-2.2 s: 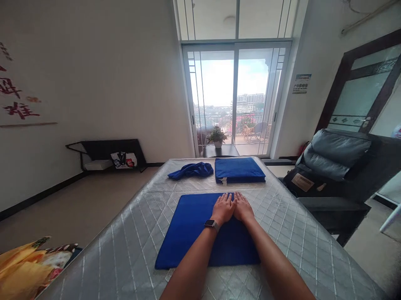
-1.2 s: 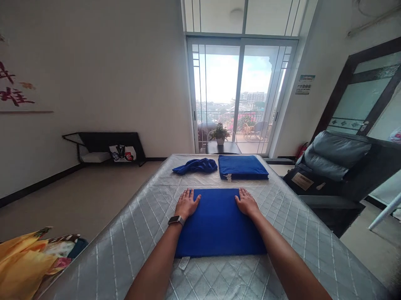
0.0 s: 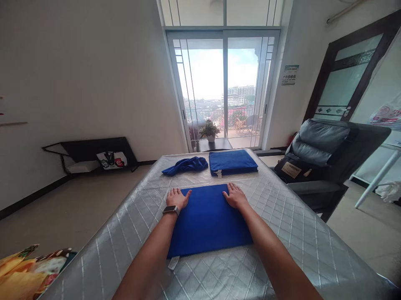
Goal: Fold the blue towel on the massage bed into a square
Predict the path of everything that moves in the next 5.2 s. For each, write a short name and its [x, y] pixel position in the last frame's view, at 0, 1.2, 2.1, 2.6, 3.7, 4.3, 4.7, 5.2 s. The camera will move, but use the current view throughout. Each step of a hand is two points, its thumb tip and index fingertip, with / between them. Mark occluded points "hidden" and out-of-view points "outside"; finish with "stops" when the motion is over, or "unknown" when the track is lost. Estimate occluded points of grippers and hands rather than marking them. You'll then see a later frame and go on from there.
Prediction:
left hand: [192, 190]/[182, 187] [194, 194]/[187, 189] [226, 192]/[220, 186] [207, 201]/[200, 194] [237, 211]/[230, 200] [188, 230]/[178, 215] [188, 231]/[176, 216] [231, 237]/[224, 217]
right hand: [223, 191]/[228, 183] [224, 191]/[229, 183] [226, 198]/[229, 188] [225, 196]/[230, 187] [231, 212]/[232, 199] [229, 210]/[232, 198] [231, 229]/[234, 213] [233, 237]/[236, 220]

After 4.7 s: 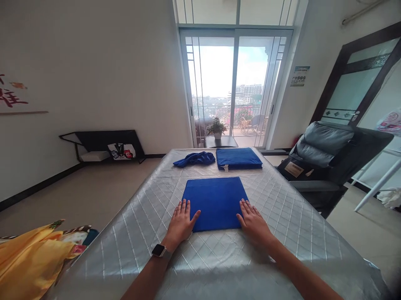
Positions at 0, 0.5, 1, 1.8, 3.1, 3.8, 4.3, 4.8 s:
left hand: [200, 212]/[188, 201] [237, 219]/[231, 203] [215, 220]/[207, 205] [205, 223]/[192, 207] [233, 202]/[227, 193] [199, 199]/[190, 192] [197, 201]/[190, 192] [218, 204]/[215, 192]
right hand: [237, 214]/[239, 201] [238, 220]/[241, 207] [238, 220]/[242, 207] [236, 208]/[239, 199] [236, 204]/[238, 194] [235, 203]/[238, 194] [234, 192]/[237, 185] [234, 192]/[237, 185]

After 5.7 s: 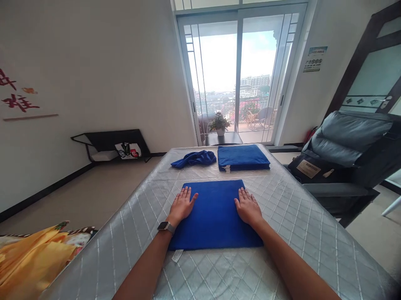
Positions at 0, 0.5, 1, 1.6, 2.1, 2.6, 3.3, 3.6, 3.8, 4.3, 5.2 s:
left hand: [197, 196]/[191, 188] [196, 195]/[189, 188] [197, 195]/[189, 188] [196, 196]/[189, 188] [231, 189]/[226, 182] [217, 188]/[212, 182] [198, 186]/[189, 181] [235, 184]/[229, 179] [243, 188]/[241, 182] [197, 189]/[190, 183] [197, 189]/[190, 183]
right hand: [236, 199]/[240, 190] [236, 199]/[240, 190] [232, 188]/[236, 180] stops

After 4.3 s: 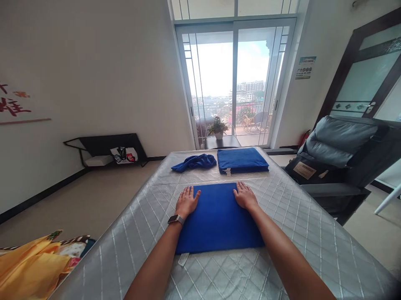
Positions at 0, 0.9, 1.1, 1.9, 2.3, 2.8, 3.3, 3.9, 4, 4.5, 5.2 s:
left hand: [199, 192]/[192, 187] [199, 192]/[191, 186] [215, 190]/[208, 183] [207, 202]/[205, 193] [199, 201]/[192, 193] [197, 200]/[192, 192] [221, 194]/[217, 187] [212, 191]/[207, 185] [204, 191]/[198, 186] [200, 191]/[193, 186] [232, 195]/[226, 187]

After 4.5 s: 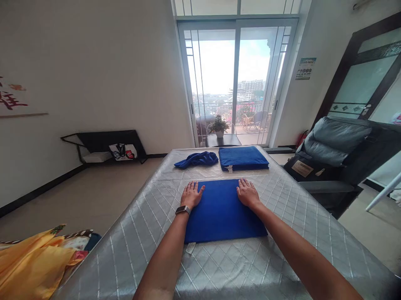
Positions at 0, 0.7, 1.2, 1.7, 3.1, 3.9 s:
left hand: [203, 187]/[197, 182] [235, 190]/[228, 183] [213, 199]/[206, 191] [201, 201]/[193, 193] [201, 216]/[194, 204] [220, 222]/[214, 206]
right hand: [237, 188]/[239, 181] [238, 196]/[239, 187] [237, 195]/[239, 187] [239, 199]/[241, 190] [241, 206]/[243, 196] [245, 227]/[247, 212]

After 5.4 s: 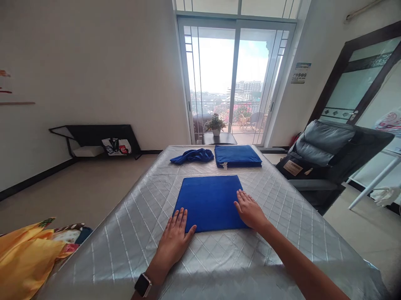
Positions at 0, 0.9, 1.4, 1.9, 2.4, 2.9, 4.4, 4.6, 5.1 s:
left hand: [195, 227]/[186, 211] [226, 212]/[218, 200] [216, 201]/[209, 192] [194, 198]/[184, 191] [193, 198]/[184, 190] [191, 197]/[180, 191] [196, 188]/[187, 183] unknown
right hand: [235, 203]/[237, 193] [235, 203]/[238, 193] [234, 203]/[238, 193] [235, 202]/[238, 193] [231, 190]/[234, 183] unknown

